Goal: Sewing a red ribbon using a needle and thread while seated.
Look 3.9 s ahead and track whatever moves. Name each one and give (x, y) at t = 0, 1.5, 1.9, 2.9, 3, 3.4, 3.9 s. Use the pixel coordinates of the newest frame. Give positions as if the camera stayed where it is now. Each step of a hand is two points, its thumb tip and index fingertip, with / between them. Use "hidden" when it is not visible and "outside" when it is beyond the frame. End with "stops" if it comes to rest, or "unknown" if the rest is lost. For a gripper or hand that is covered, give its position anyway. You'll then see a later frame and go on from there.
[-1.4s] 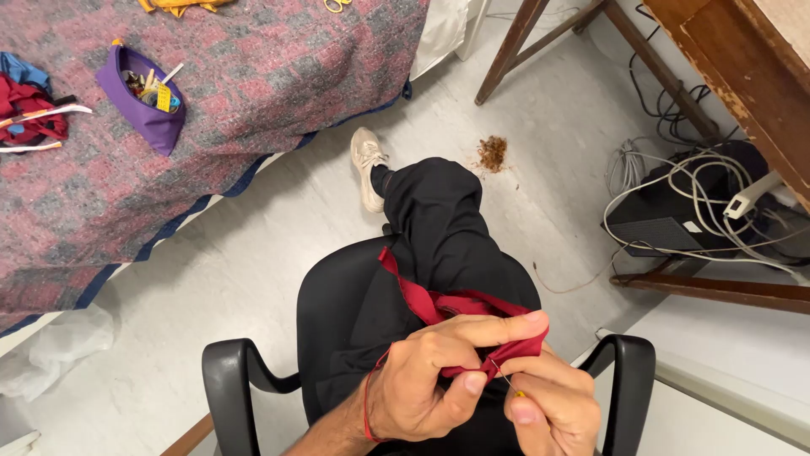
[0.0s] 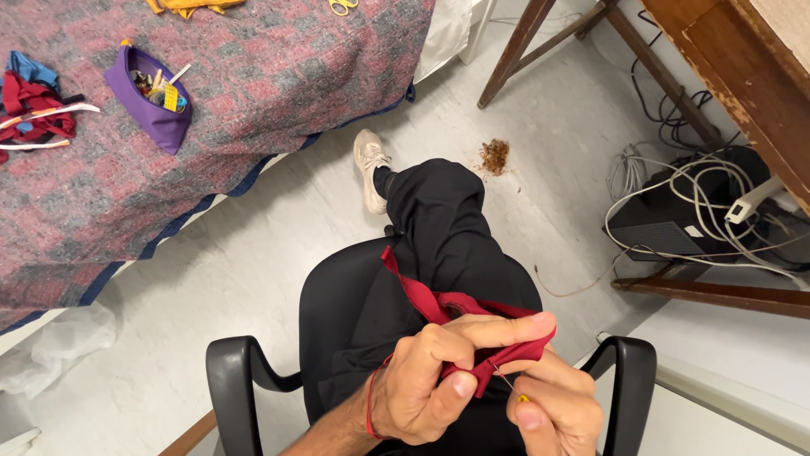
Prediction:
red ribbon: (487, 329) (477, 328) (477, 327) (473, 325) (471, 326) (469, 326) (469, 316)
yellow-handled needle tool: (521, 396) (507, 389) (507, 385) (512, 383) (506, 388) stops
left hand: (462, 378)/(468, 375) (456, 375)/(456, 371) (460, 377)/(461, 373) (462, 385)/(463, 386) (458, 385)/(457, 386) (449, 381)/(450, 381) (460, 397)/(456, 401)
right hand: (527, 403)/(520, 429) (512, 398)/(489, 380) (518, 398)/(488, 403) (523, 392)/(507, 417) (515, 391)/(497, 418) (513, 396)/(499, 420) (507, 397)/(499, 418)

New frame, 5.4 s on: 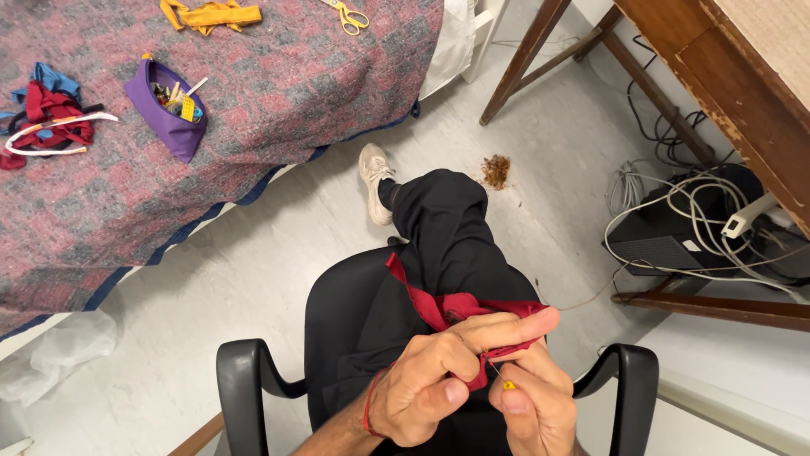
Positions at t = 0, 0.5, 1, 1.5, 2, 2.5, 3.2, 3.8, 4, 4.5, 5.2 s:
red ribbon: (475, 313) (469, 311) (469, 333) (470, 334) (464, 313) (491, 311) (474, 307) (445, 300) (429, 301) (433, 312) (396, 297)
yellow-handled needle tool: (508, 384) (509, 382) (501, 384) (497, 385) (499, 378) (591, 301) (553, 281) (483, 292) (478, 291) (487, 274) (422, 355)
left hand: (461, 381)/(467, 392) (465, 408)/(494, 413) (428, 371)/(428, 381) (435, 382)/(438, 396) (490, 438)/(474, 434) (464, 332)/(451, 341) (465, 312)/(455, 325) (442, 326)/(436, 338) (428, 323)/(427, 339) (418, 338)/(421, 342) (378, 319)/(399, 326)
right hand: (515, 392)/(503, 412) (519, 393)/(507, 413) (507, 388)/(495, 419) (499, 391)/(485, 408) (507, 391)/(467, 371) (540, 334)/(565, 317) (492, 308)/(541, 303) (441, 328)/(485, 318) (439, 320)/(470, 316) (448, 317)/(480, 304) (410, 354)/(414, 361)

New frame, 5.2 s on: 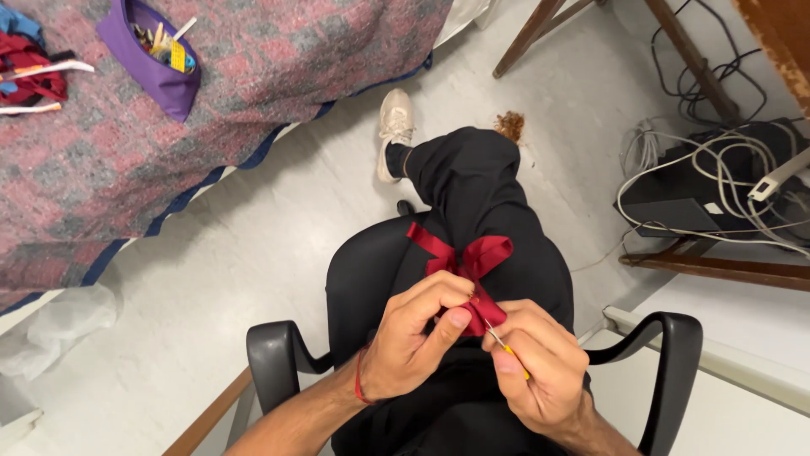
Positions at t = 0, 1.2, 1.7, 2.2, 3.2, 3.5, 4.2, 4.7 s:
red ribbon: (475, 285) (462, 274) (459, 278) (462, 275) (476, 291) (465, 297) (465, 297) (463, 291)
yellow-handled needle tool: (509, 350) (489, 334) (525, 317) (563, 299) (563, 306) (493, 356) (487, 349) (486, 342)
left hand: (462, 312)/(477, 316) (462, 324)/(473, 321) (448, 319)/(459, 324) (474, 324)/(466, 322) (474, 335)/(463, 340) (465, 333)/(467, 339) (464, 336)/(473, 341) (471, 342)/(474, 345)
right hand: (502, 352)/(493, 353) (487, 339)/(486, 356) (496, 326)/(503, 354) (482, 314)/(546, 321) (562, 319)/(546, 328) (490, 361)/(501, 377) (493, 354)/(492, 377) (492, 344)/(489, 377)

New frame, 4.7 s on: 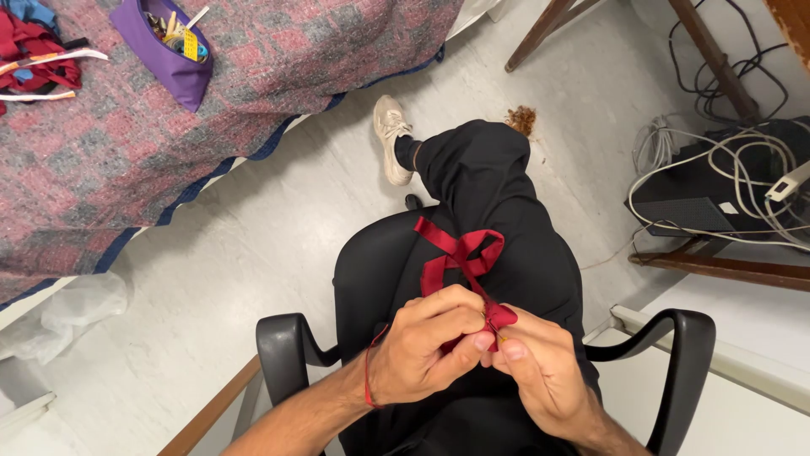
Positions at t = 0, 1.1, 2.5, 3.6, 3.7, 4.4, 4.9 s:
red ribbon: (478, 285) (494, 276) (483, 279) (479, 274) (480, 273) (478, 272) (481, 285)
yellow-handled needle tool: (501, 337) (565, 298) (548, 347) (513, 340) (511, 338) (585, 298) (618, 300)
left hand: (487, 336)/(489, 339) (499, 339)/(486, 336) (487, 313)/(490, 315) (492, 335)/(502, 331) (494, 336)/(497, 331) (491, 333)/(494, 331) (503, 343)/(501, 338)
right hand: (509, 339)/(503, 372) (493, 328)/(547, 321) (550, 356)/(532, 366) (516, 348)/(509, 373) (517, 344)/(515, 377) (507, 328)/(569, 322) (528, 311)/(597, 320)

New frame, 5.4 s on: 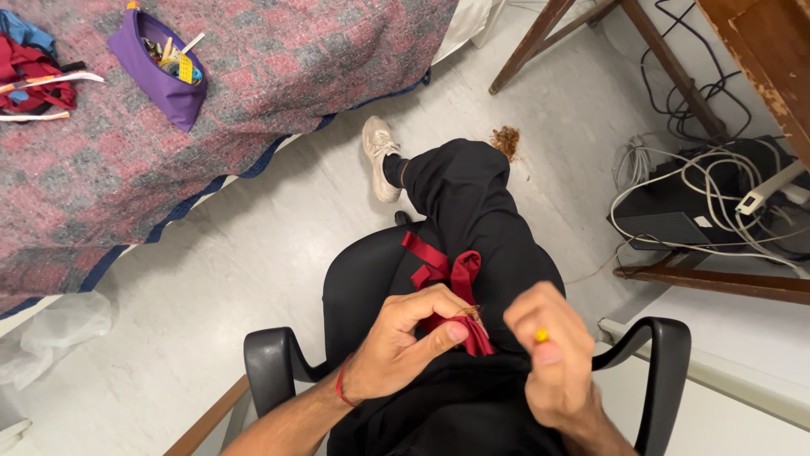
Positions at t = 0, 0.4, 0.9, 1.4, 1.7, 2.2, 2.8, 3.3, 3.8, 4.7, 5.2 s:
red ribbon: (463, 291) (451, 283) (448, 280) (449, 281) (450, 279) (448, 272) (453, 277) (470, 292) stops
yellow-handled needle tool: (540, 336) (488, 356) (483, 352) (483, 351) (482, 350) (490, 336) (559, 307) (593, 311) (564, 350) (482, 359) (487, 359)
left hand: (464, 328)/(472, 331) (464, 334)/(466, 332) (465, 333)/(466, 331) (464, 333)/(464, 332) (470, 337)/(469, 334) (475, 347)/(480, 341) (470, 335)/(470, 339) (473, 336)/(478, 330) (461, 349)/(460, 352) (452, 353)/(460, 355) (463, 365)/(473, 362)
right hand: (551, 342)/(530, 358) (489, 364)/(493, 376) (482, 357)/(490, 375) (484, 356)/(490, 373) (483, 356)/(493, 373) (493, 340)/(498, 367) (484, 322)/(543, 328) (505, 303)/(569, 324) (568, 364)/(538, 369) (494, 369)/(501, 396) (489, 367)/(492, 390)

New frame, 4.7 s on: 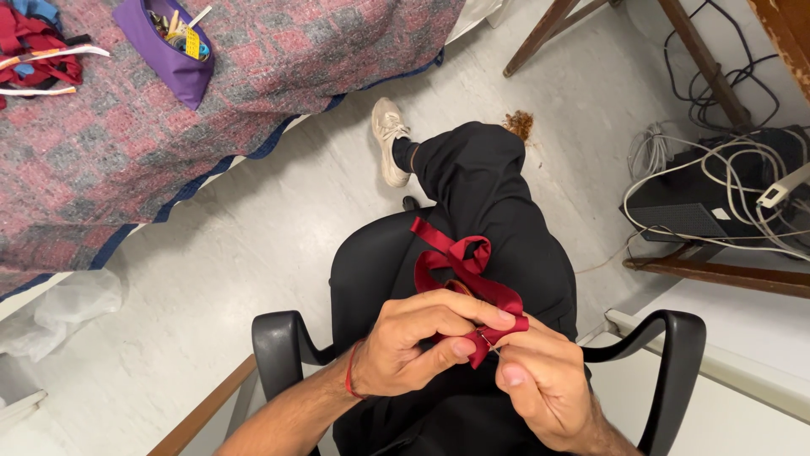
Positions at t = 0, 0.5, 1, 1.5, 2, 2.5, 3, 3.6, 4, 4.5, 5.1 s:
left hand: (469, 346)/(475, 348) (479, 358)/(489, 355) (460, 347)/(461, 357) (452, 340)/(454, 349) (452, 342)/(454, 350) (463, 357)/(475, 362) (441, 333)/(445, 349) (442, 344)/(442, 358) (445, 347)/(444, 358) (458, 358)/(448, 365) (443, 347)/(436, 361)
right hand: (511, 363)/(516, 390) (505, 361)/(506, 383) (519, 365)/(508, 378) (509, 365)/(495, 374) (499, 365)/(496, 375) (499, 364)/(491, 376) (501, 360)/(489, 374) (494, 367)/(487, 372) (494, 366)/(485, 368) (493, 362)/(503, 379) (502, 358)/(501, 380)

